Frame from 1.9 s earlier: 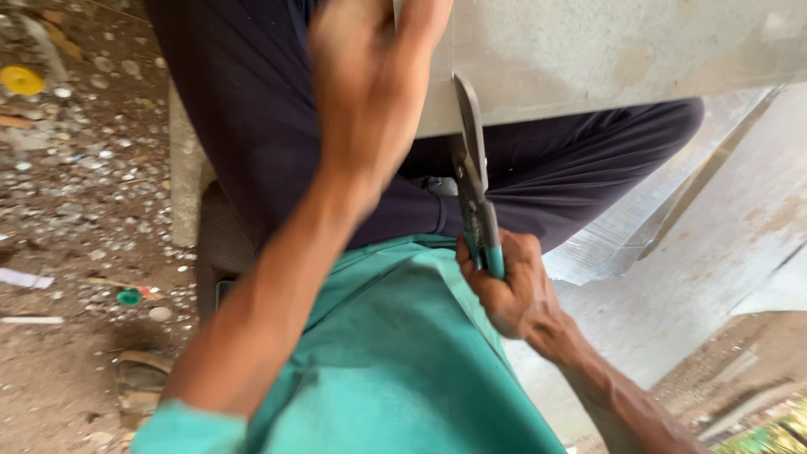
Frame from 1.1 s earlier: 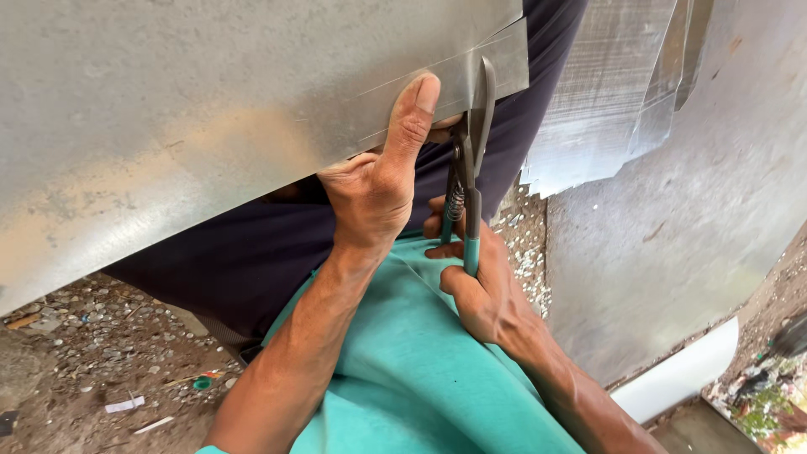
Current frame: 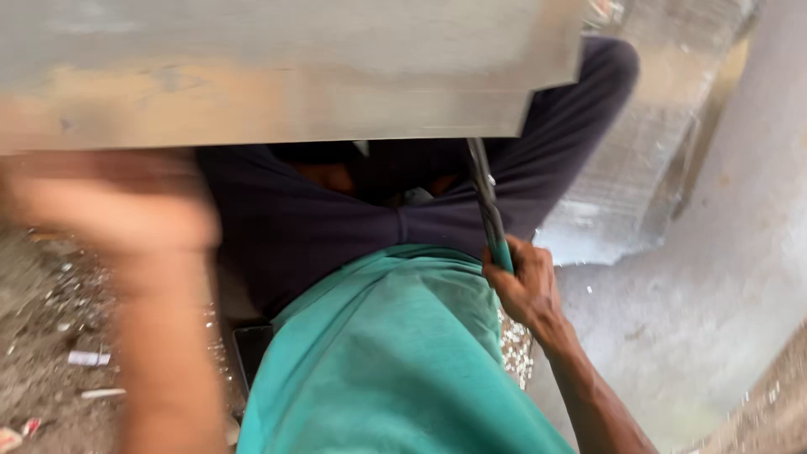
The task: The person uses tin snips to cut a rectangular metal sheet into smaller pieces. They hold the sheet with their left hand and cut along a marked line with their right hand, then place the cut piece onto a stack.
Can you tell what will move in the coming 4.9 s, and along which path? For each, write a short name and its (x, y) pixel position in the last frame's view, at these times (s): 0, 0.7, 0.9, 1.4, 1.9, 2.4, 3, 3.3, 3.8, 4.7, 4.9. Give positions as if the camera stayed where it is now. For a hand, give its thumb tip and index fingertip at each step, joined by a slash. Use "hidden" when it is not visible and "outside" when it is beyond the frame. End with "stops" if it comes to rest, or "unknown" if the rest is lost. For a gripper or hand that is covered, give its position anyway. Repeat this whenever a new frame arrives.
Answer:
tin snips with teal handles: (488, 202) (400, 191) (391, 179) (401, 180) (495, 194) (492, 186) (518, 181) (529, 190) (458, 199) (446, 168) (460, 167)
rectangular galvanized metal sheet: (284, 69) (406, 27) (376, 38) (382, 40) (274, 51) (317, 62) (329, 47) (307, 58) (474, 16) (453, 36) (500, 34)
left hand: (8, 132)/(120, 78) (278, 159)/(290, 151) (274, 145)/(279, 131) (199, 15)/(248, 98) (426, 79)/(427, 68) (474, 119)/(473, 101) (519, 68)/(500, 92) (483, 155)/(481, 133) (316, 108)/(335, 114) (322, 82)/(337, 124) outside/(335, 38)
right hand: (494, 262)/(494, 262) (434, 305)/(384, 252) (431, 294)/(382, 230) (428, 267)/(424, 268) (489, 300)/(461, 239) (470, 283)/(459, 219) (524, 248)/(521, 233) (520, 268)/(511, 264) (488, 293)/(450, 256) (468, 251)/(457, 255) (496, 254)/(482, 246)

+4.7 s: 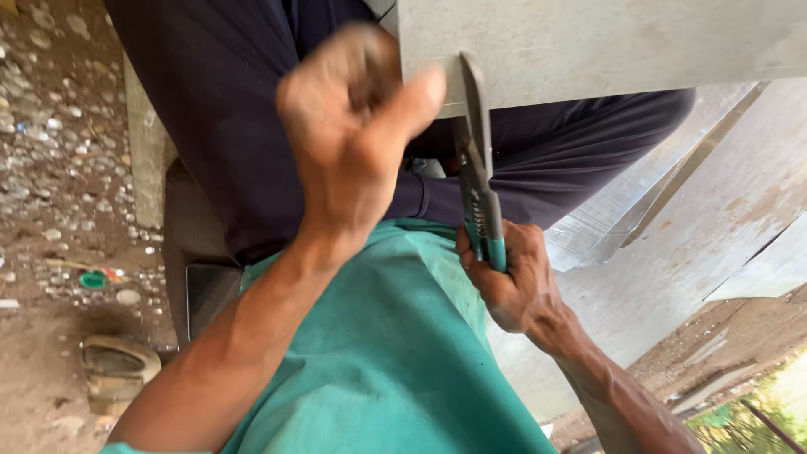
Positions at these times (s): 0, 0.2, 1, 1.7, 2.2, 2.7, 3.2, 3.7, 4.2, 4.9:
tin snips with teal handles: (478, 170) (487, 172) (523, 195) (507, 207) (493, 198) (477, 157) (482, 151) (484, 148) (416, 112) (431, 105)
rectangular galvanized metal sheet: (593, 45) (625, 59) (430, 34) outside outside hidden hidden hidden hidden hidden
left hand: (429, 46)/(417, 96) outside/(446, 0) (551, 132)/(548, 117) (565, 121)/(548, 103) outside unknown
right hand: (479, 258)/(467, 259) (502, 265)/(488, 254) (481, 280)/(479, 224) (505, 267)/(504, 258) (479, 252)/(476, 247) (469, 239)/(466, 233) (475, 234)/(468, 225) (478, 243)/(459, 232) (440, 252)/(390, 173) (457, 226)/(448, 227)

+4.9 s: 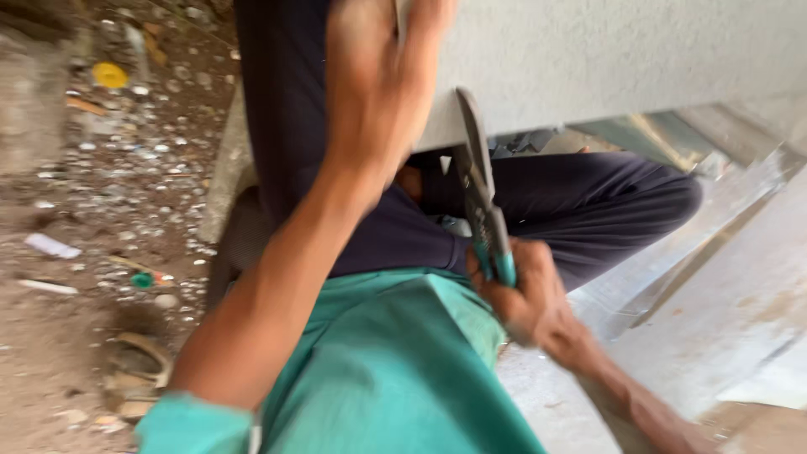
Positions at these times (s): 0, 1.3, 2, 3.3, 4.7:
tin snips with teal handles: (480, 192) (535, 249) (509, 262) (485, 251) (533, 258)
rectangular galvanized metal sheet: (599, 58) (424, 108) (412, 84) (583, 100) (425, 85)
left hand: outside/(418, 58) (563, 206)/(564, 195) (271, 86)/(321, 115) (436, 160)/(432, 157) (551, 181)/(548, 171)
right hand: (489, 288)/(481, 287) (502, 307)/(490, 307) (504, 321)/(500, 322) (486, 350)/(451, 287) (482, 334)/(480, 278)

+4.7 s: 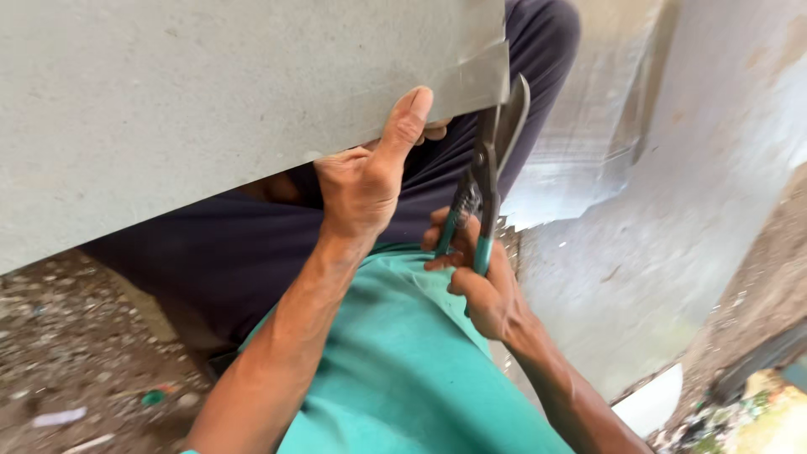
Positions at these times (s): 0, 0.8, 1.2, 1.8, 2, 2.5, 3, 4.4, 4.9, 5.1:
tin snips with teal handles: (485, 177) (473, 161) (519, 184) (455, 177) (405, 187) (352, 186) (372, 166) (488, 176) (462, 176) (424, 198)
rectangular galvanized metal sheet: (227, 95) (241, 110) (206, 92) outside (284, 28) (265, 60) (276, 56) (217, 133) (202, 134) (348, 45)
left hand: (421, 108)/(417, 95) (437, 110)/(435, 92) (463, 122)/(453, 112) (179, 114)/(246, 159) (183, 175)/(200, 149) (208, 202)/(210, 187) outside/(120, 111) (439, 94)/(425, 100) outside (233, 188)/(242, 176)
right hand: (465, 286)/(442, 226) (464, 241)/(452, 228) (503, 238)/(495, 235) (477, 251)/(465, 250) (460, 281)/(418, 245) (416, 294)/(379, 261) (445, 260)/(421, 251) (509, 235)/(509, 230) (487, 256)/(475, 255) (473, 290)/(430, 255)

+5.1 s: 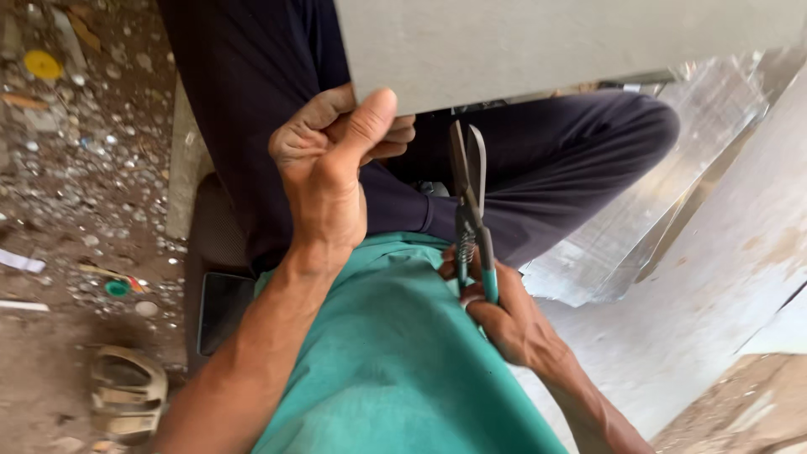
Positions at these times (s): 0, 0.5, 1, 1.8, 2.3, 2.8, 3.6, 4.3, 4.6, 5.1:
tin snips with teal handles: (472, 212) (455, 176) (479, 181) (529, 198) (522, 212) (491, 223) (489, 195) (440, 167) (417, 133) (425, 120)
rectangular galvanized metal sheet: (549, 40) (535, 45) (577, 58) (417, 58) (425, 43) outside hidden hidden hidden hidden
left hand: (377, 106)/(383, 103) (395, 114)/(393, 113) outside/(437, 3) (542, 133)/(541, 118) (556, 98)/(546, 87) (437, 83)/(444, 53) unknown
right hand: (485, 309)/(453, 265) (471, 279)/(440, 243) (506, 276)/(485, 263) (494, 285)/(486, 232) (521, 266)/(518, 259) (492, 279)/(489, 277) (482, 265)/(473, 256) (466, 265)/(433, 229) (439, 255)/(394, 189) (445, 228)/(431, 217)

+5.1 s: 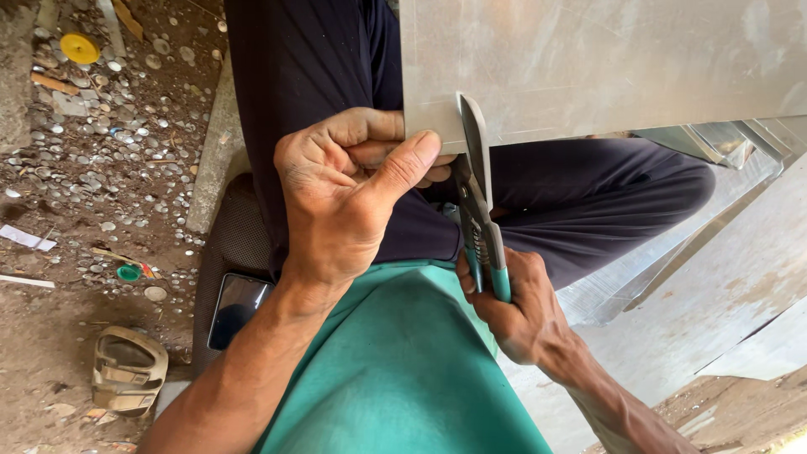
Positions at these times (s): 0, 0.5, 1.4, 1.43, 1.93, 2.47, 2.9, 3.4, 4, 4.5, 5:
tin snips with teal handles: (478, 199) (535, 253) (538, 248) (535, 250) (522, 248) (508, 243) (503, 220) (522, 242) (551, 245) (558, 245) (536, 254)
rectangular galvanized metal sheet: (599, 63) (485, 66) (530, 114) (538, 114) (467, 84) (640, 136) (607, 131) (618, 139) (501, 98) (534, 103) (485, 71)
left hand: (420, 152)/(419, 148) (490, 98)/(476, 148) (617, 182)/(599, 173) (628, 177)/(604, 168) (352, 93)/(422, 66) (463, 175)/(470, 172) (462, 176)/(466, 176) (535, 41)/(530, 98) (585, 189)/(580, 181) (619, 189)/(614, 179) (460, 112)/(473, 127)
right hand: (487, 300)/(473, 287) (530, 333)/(504, 279) (520, 312)/(517, 306) (525, 311)/(524, 307) (516, 312)/(508, 312) (507, 347)/(473, 279) (512, 325)/(486, 287) (533, 328)/(502, 289) (508, 318)/(507, 261) (528, 290)/(523, 281) (524, 310)/(517, 306)

